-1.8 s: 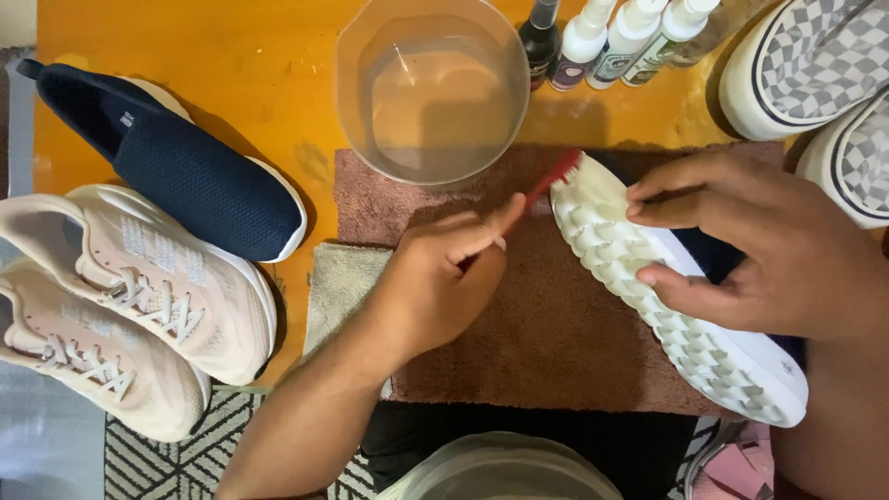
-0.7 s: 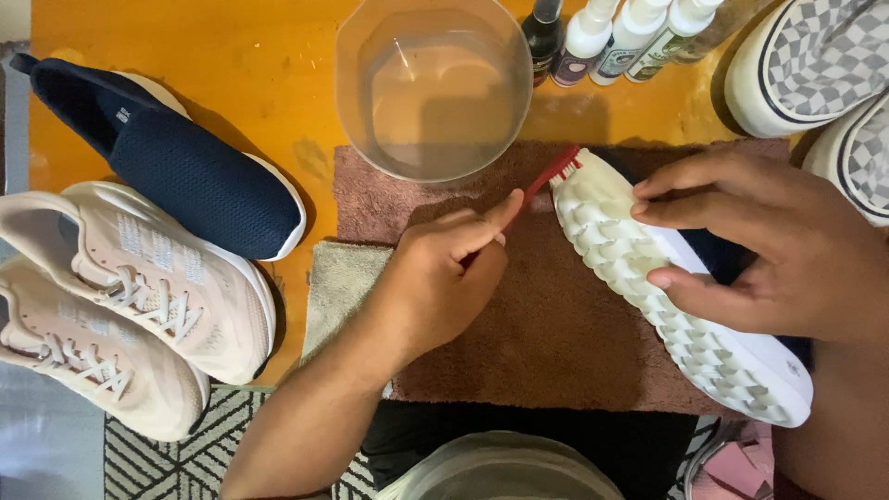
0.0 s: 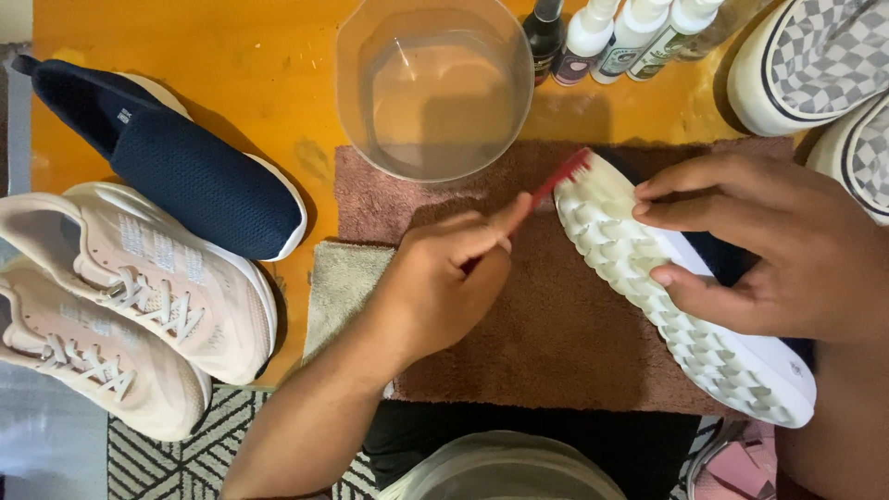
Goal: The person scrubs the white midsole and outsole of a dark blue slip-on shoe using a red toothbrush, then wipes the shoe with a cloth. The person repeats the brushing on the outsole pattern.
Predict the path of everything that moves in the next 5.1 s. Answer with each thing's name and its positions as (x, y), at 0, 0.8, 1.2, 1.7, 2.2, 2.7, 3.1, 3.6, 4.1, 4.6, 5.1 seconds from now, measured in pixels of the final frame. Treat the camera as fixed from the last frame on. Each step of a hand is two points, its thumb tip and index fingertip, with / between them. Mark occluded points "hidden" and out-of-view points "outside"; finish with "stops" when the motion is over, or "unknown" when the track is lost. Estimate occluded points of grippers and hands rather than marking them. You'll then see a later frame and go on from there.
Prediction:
red toothbrush: (540, 194) (538, 192) (530, 190) (538, 194) (547, 205) (531, 193) (542, 201) (537, 195) (537, 198) (558, 222) (553, 208)
left hand: (499, 260)/(529, 200) (493, 255)/(523, 202) (487, 256)/(516, 195) (493, 254)/(526, 202) (499, 258)/(537, 211) (490, 260)/(521, 198) (496, 258)/(530, 207) (491, 263)/(527, 205) (494, 255)/(526, 201) (499, 276)/(545, 227) (503, 271)/(537, 216)
right hand: (656, 270)/(644, 215) (662, 309)/(650, 230) (663, 284)/(648, 228) (657, 279)/(651, 228) (659, 286)/(651, 232) (660, 286)/(651, 233) (662, 289)/(652, 232) (660, 285)/(653, 231) (660, 285)/(653, 233) stops

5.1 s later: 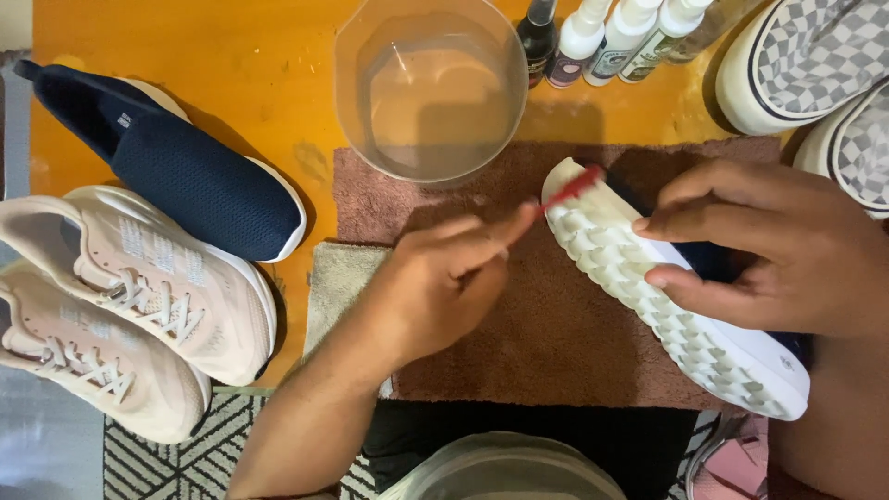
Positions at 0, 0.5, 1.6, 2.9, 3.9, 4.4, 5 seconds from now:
red toothbrush: (547, 204) (532, 194) (547, 211) (532, 195) (522, 190) (529, 192) (535, 197)
left hand: (499, 267)/(531, 211) (483, 254)/(516, 196) (497, 272)/(535, 216) (489, 253)/(525, 200) (483, 252)/(515, 198) (486, 256)/(519, 201) (487, 254)/(521, 202)

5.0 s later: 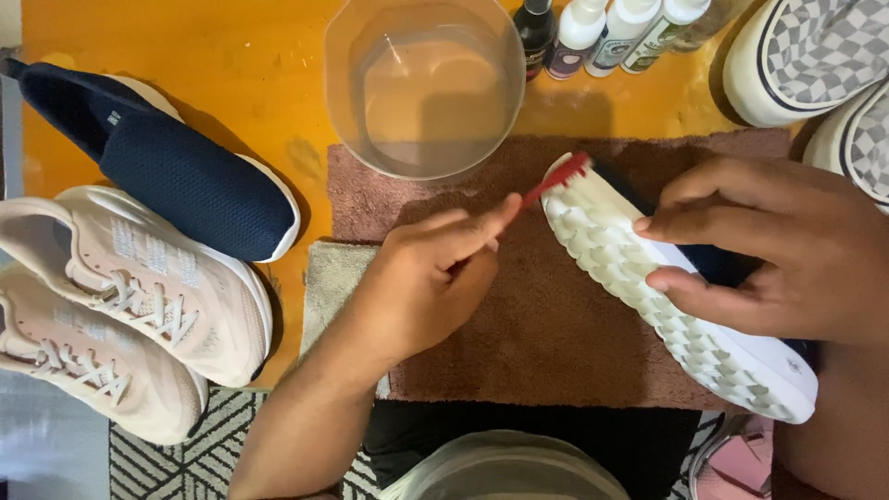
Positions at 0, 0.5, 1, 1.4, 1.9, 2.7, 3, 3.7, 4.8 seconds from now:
red toothbrush: (532, 196) (553, 220) (544, 205) (553, 221) (545, 207) (559, 222) (555, 220) (560, 225) (569, 255)
left hand: (482, 254)/(517, 201) (499, 278)/(537, 219) (490, 273)/(525, 215) (498, 278)/(535, 221) (493, 268)/(525, 213) (499, 275)/(537, 222) (502, 272)/(538, 220) (509, 281)/(541, 226) (506, 295)/(552, 250)
right hand: (654, 281)/(643, 228) (656, 283)/(650, 231) (655, 283)/(648, 230) (651, 285)/(645, 232) (648, 290)/(664, 227) (644, 302)/(668, 233) (645, 308)/(663, 232) (650, 309)/(669, 231) (669, 317)/(659, 230)

